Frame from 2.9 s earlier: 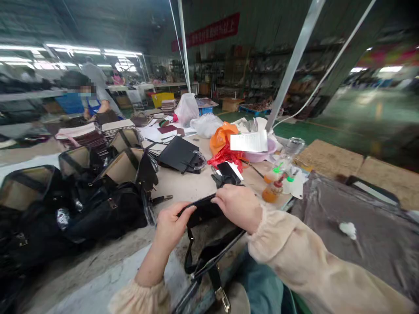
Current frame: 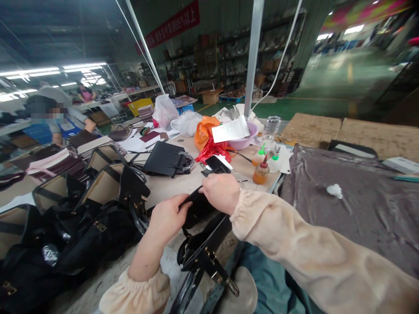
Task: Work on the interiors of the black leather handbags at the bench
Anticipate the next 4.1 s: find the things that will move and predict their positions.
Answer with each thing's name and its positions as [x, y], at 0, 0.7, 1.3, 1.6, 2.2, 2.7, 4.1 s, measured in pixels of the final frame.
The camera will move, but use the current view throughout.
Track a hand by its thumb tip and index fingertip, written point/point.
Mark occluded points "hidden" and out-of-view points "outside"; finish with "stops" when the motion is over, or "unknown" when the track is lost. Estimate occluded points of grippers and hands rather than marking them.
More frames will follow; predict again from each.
black leather handbag: [206, 234] [207, 232] [207, 232] [208, 229] [209, 229] [209, 228] [212, 224]
left hand: [190, 203]/[191, 200] [194, 194]/[196, 190] [198, 194]/[195, 196] [199, 190]/[195, 194] [199, 190]/[195, 197] [200, 192]/[196, 197] [207, 185]/[206, 190]
right hand: [201, 189]/[207, 189] [204, 188]/[209, 188] [203, 187]/[209, 187] [208, 188]/[213, 188] [212, 183]/[217, 184] [212, 181]/[216, 182] [221, 176]/[226, 177]

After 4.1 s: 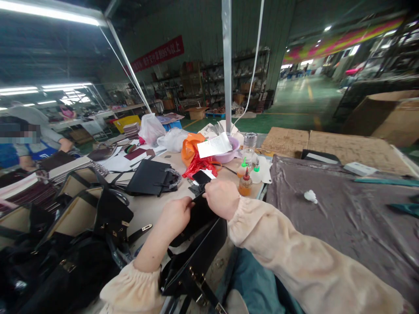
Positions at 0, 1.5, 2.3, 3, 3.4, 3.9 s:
black leather handbag: [198, 246] [197, 239] [205, 238] [205, 238] [206, 242] [201, 239]
left hand: [192, 204]/[191, 208] [200, 194]/[198, 200] [205, 192]/[202, 189] [204, 195]/[204, 188] stops
right hand: [204, 193]/[209, 193] [217, 237]/[209, 228] [232, 302]/[234, 299] [245, 297]/[248, 299] [213, 198]/[218, 193] [209, 192]/[210, 192]

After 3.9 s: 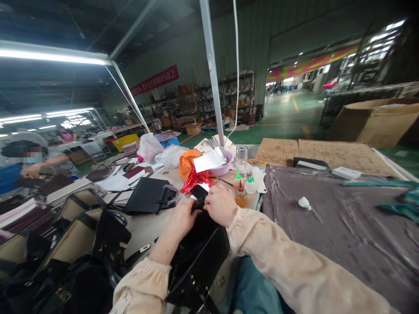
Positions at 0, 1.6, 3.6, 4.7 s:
black leather handbag: [199, 255] [202, 249] [194, 238] [186, 291]
left hand: [198, 211]/[198, 205] [202, 205]/[202, 205] [177, 205]/[176, 216] unknown
right hand: [204, 206]/[206, 206] [219, 205]/[219, 199] [217, 288]/[212, 261] [223, 244]/[215, 243]

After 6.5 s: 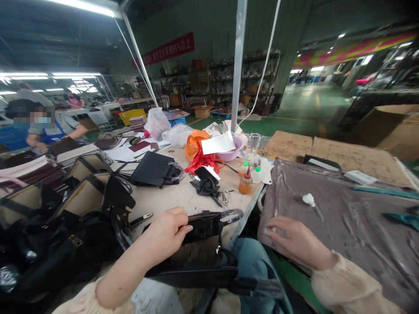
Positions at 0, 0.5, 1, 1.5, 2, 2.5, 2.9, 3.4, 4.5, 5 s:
left hand: [192, 225]/[183, 235] [190, 223]/[184, 232] [190, 222]/[183, 231] [191, 223]/[182, 232] [189, 222]/[183, 231] [190, 221]/[182, 230] [191, 222]/[183, 232] [189, 219]/[182, 229] [189, 221]/[182, 229] [188, 216]/[181, 225]
right hand: [271, 233]/[266, 226] [209, 229]/[203, 204] [250, 219]/[247, 222] [266, 221]/[262, 224] [214, 227]/[210, 202] [207, 219]/[206, 217] [208, 219]/[213, 222] [204, 222]/[202, 212] [203, 217]/[209, 222] [203, 217]/[205, 219]

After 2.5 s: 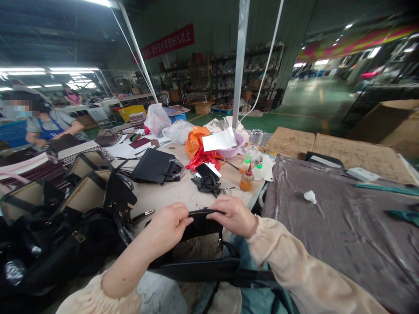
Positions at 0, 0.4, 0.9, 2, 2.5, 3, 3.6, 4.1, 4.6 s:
left hand: [192, 218]/[184, 227] [193, 219]/[185, 229] [191, 216]/[184, 226] [191, 218]/[184, 226] [190, 213]/[183, 222] [189, 213]/[182, 222] [188, 214]/[181, 224] [184, 217]/[174, 223] [180, 210]/[173, 216]
right hand: [209, 216]/[208, 214] [210, 216]/[214, 219] [206, 219]/[204, 209] [205, 214]/[210, 219] [205, 214]/[207, 216] [208, 213]/[207, 216] [208, 214]/[206, 214] [195, 209]/[195, 212] [196, 208]/[196, 209]

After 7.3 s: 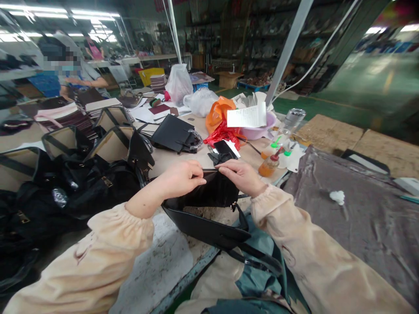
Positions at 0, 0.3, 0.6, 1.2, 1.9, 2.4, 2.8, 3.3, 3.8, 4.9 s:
left hand: [206, 180]/[199, 185] [204, 175]/[196, 181] [205, 173]/[197, 178] [203, 171]/[195, 179] [201, 172]/[195, 179] [201, 172]/[195, 180] [201, 176]/[193, 183] [193, 170]/[184, 181] stops
right hand: [221, 169]/[214, 169] [221, 169]/[215, 169] [221, 170]/[216, 170] [220, 174]/[217, 170] [214, 174]/[213, 172] [211, 173]/[216, 177] stops

